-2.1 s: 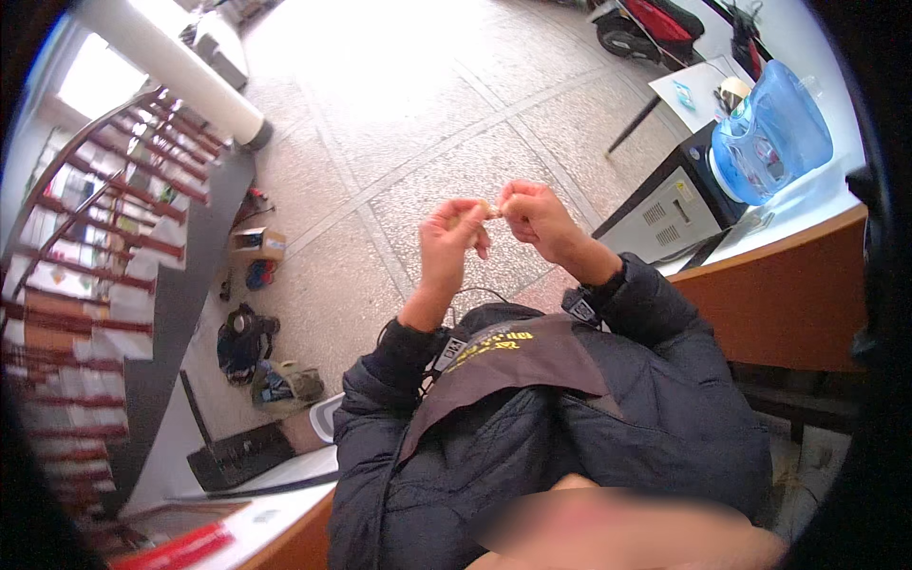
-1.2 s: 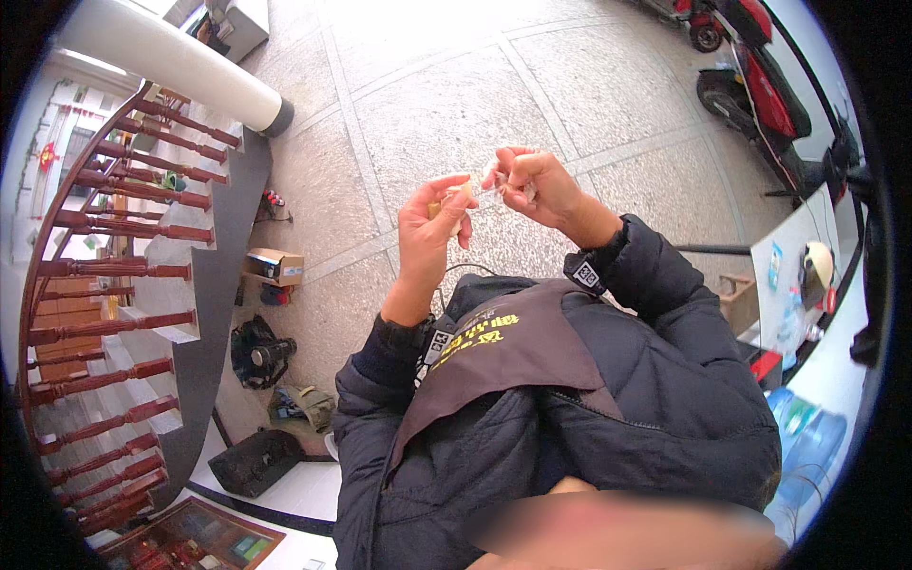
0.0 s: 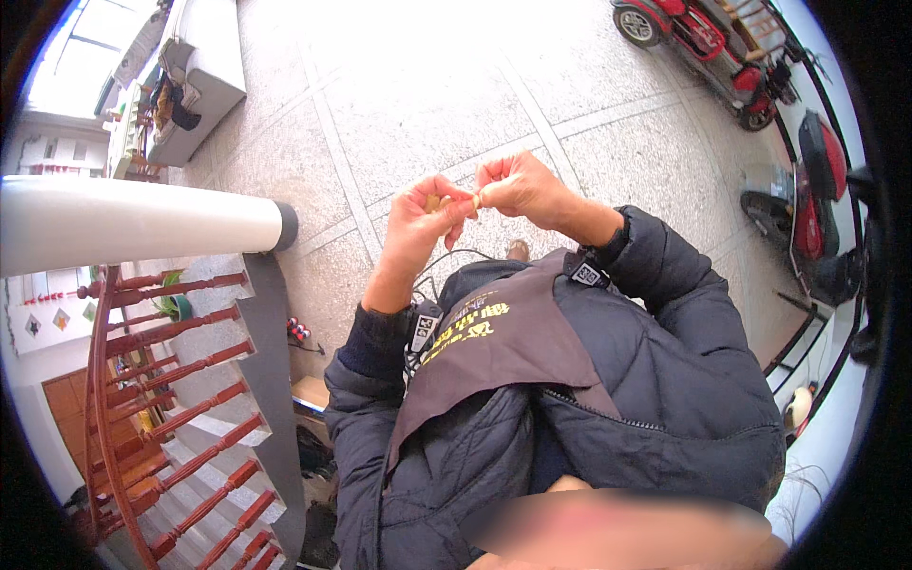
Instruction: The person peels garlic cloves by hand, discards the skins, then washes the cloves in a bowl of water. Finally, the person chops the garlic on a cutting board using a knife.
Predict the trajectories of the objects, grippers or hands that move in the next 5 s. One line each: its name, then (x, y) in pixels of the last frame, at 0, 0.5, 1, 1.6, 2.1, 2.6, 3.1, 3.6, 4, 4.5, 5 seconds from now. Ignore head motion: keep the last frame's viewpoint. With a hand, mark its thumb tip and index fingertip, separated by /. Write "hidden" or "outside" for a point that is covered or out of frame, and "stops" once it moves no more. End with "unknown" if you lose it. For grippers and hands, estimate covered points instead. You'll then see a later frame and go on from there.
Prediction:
handful of garlic cloves: (453, 204) (362, 24) outside outside outside outside outside outside outside stops
left hand: (469, 203)/(463, 200) (379, 18)/(376, 16) outside outside outside outside outside outside outside stops
right hand: (477, 202)/(484, 203) (381, 10)/(386, 12) outside outside outside outside outside outside outside outside outside

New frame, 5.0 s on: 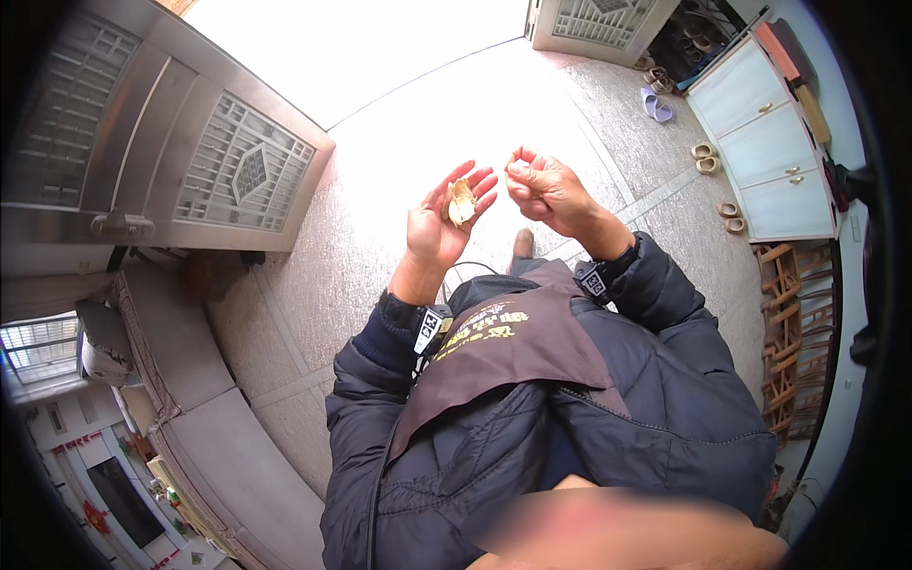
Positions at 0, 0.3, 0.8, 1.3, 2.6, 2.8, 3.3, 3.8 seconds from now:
handful of garlic cloves: (460, 202) (450, 89) (409, 10) outside outside outside stops
left hand: (442, 178)/(472, 162) (433, 68)/(458, 59) (398, 6)/outside outside outside outside outside outside
right hand: (514, 160)/(513, 170) (469, 61)/(460, 60) outside outside outside outside stops

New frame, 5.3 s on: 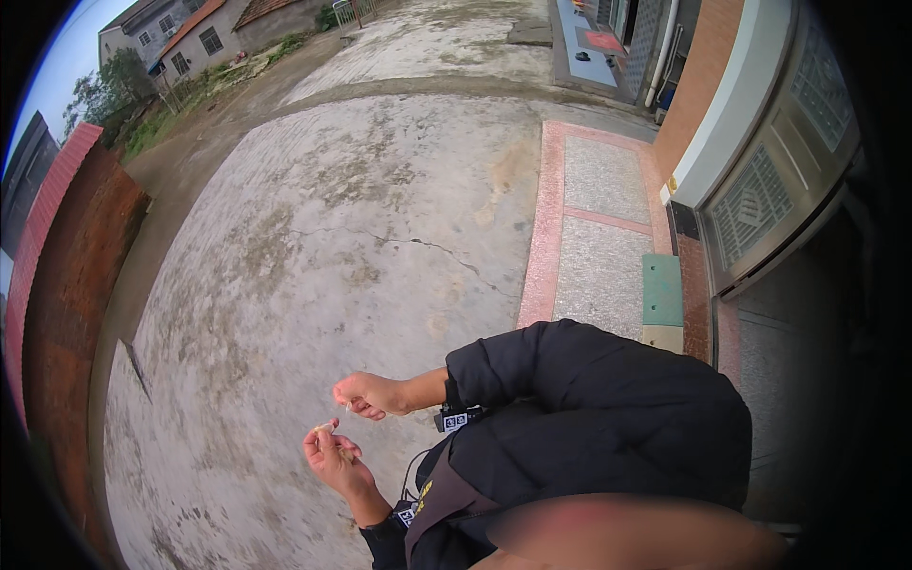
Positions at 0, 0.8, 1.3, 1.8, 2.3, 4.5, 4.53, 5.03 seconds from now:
handful of garlic cloves: (331, 439) (222, 390) (190, 349) (187, 305) (172, 313) (117, 489) (118, 491) (118, 521)
papery garlic skins: hidden hidden hidden hidden (175, 299) hidden hidden (109, 507)
left hand: (319, 431)/(320, 428) (225, 381)/(225, 376) (192, 343)/(193, 343) (192, 298)/(191, 297) (168, 310)/(171, 306) (113, 482)/(116, 485) (114, 487)/(117, 489) (115, 517)/(116, 520)
right hand: (342, 399)/(355, 402) (222, 379)/(232, 379) (195, 342)/(200, 340) (192, 297)/(197, 298) (176, 298)/(179, 300) (111, 474)/(111, 473) (111, 477)/(111, 476) (110, 514)/(111, 512)

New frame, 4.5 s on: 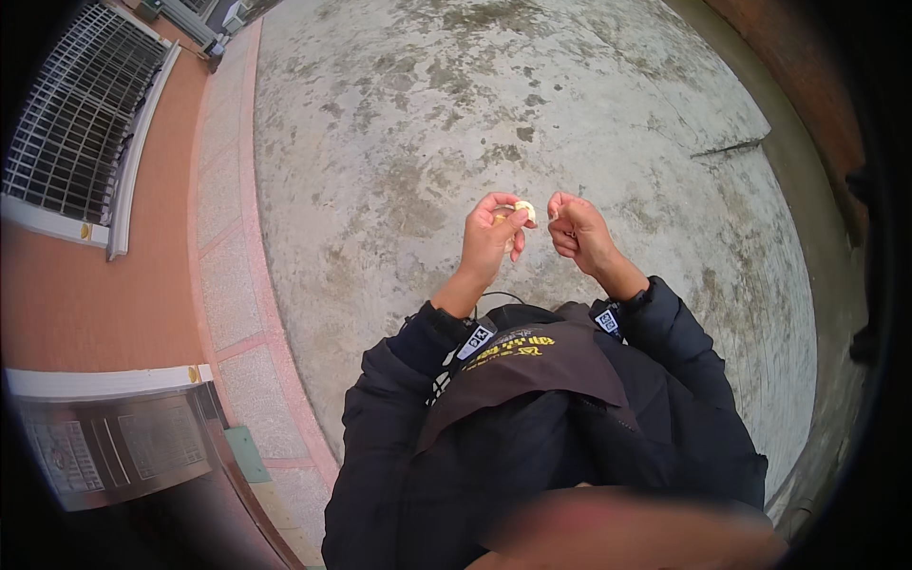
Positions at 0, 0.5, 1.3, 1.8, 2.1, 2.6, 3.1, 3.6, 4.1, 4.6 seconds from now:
handful of garlic cloves: (513, 217) (461, 89) (384, 22) outside outside outside outside outside outside outside
papery garlic skins: hidden (506, 79) hidden hidden outside outside outside outside outside outside
left hand: (529, 213)/(524, 207) (472, 82)/(468, 77) (389, 19)/(389, 16) outside outside outside outside outside outside outside
right hand: (563, 216)/(563, 220) (487, 64)/(491, 71) (396, 15)/(399, 18) outside outside outside outside outside outside outside

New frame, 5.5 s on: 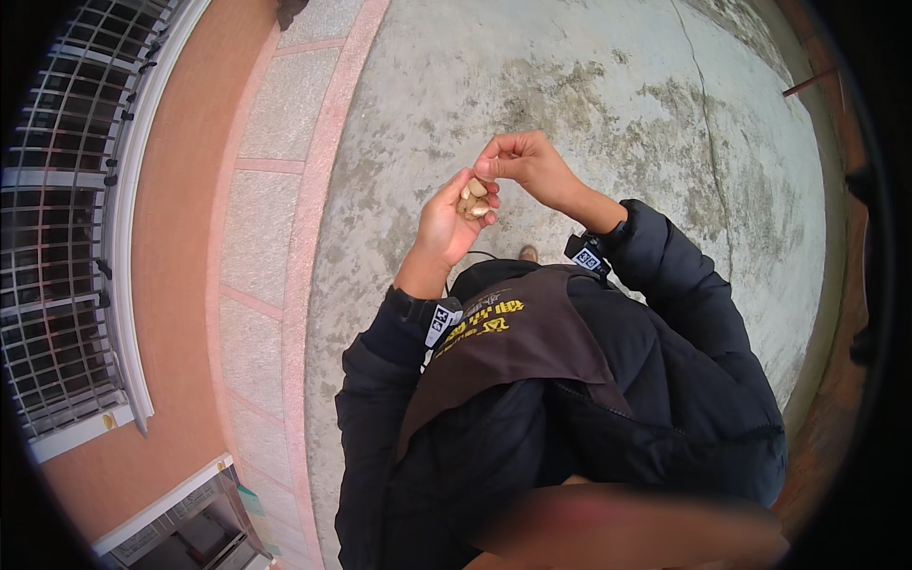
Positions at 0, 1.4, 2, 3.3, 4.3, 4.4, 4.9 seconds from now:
handful of garlic cloves: (473, 201) (331, 12) outside outside outside stops
left hand: (459, 170)/(485, 173) outside outside outside outside stops
right hand: (481, 167)/(481, 176) outside outside outside outside stops

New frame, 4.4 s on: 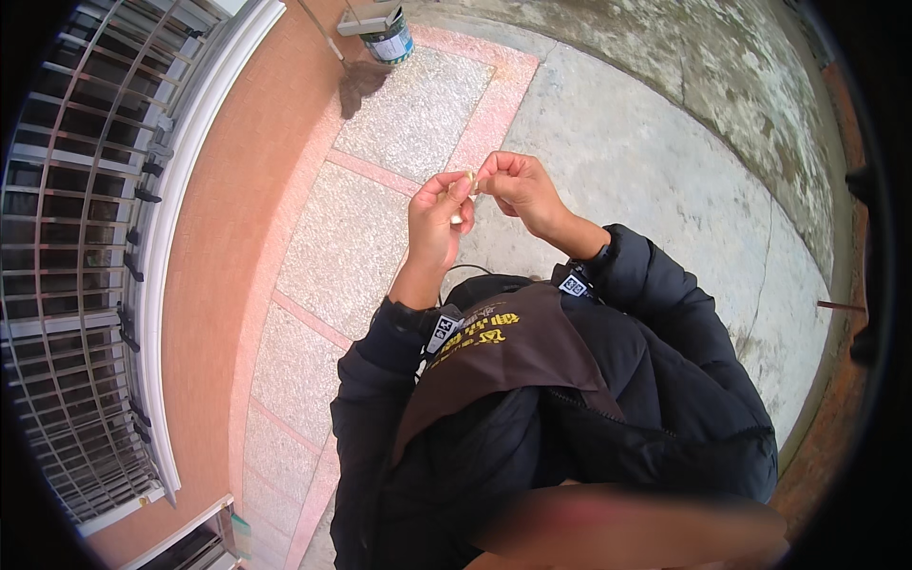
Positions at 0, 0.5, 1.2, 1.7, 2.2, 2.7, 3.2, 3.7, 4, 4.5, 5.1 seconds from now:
handful of garlic cloves: (462, 198) (453, 197) (443, 196) (447, 206) (449, 193) (464, 192) (462, 198) (466, 202) (470, 206) (465, 192) (459, 197)
papery garlic skins: hidden (487, 184) hidden hidden hidden (492, 185) (518, 194) hidden hidden hidden hidden
left hand: (464, 179)/(464, 175) (452, 176)/(462, 171) (464, 190)/(462, 180) (467, 198)/(463, 193) (472, 185)/(469, 180) (460, 176)/(468, 168) (459, 182)/(468, 169) (462, 187)/(471, 181) (470, 197)/(474, 192) (476, 187)/(480, 180) (458, 178)/(463, 175)
right hand: (483, 180)/(484, 184) (496, 176)/(497, 180) (478, 177)/(480, 178) (471, 196)/(475, 197) (478, 179)/(480, 184) (505, 180)/(507, 183) (507, 173)/(505, 175) (488, 183)/(488, 187) (488, 192)/(492, 195) (483, 180)/(493, 186) (499, 177)/(505, 188)

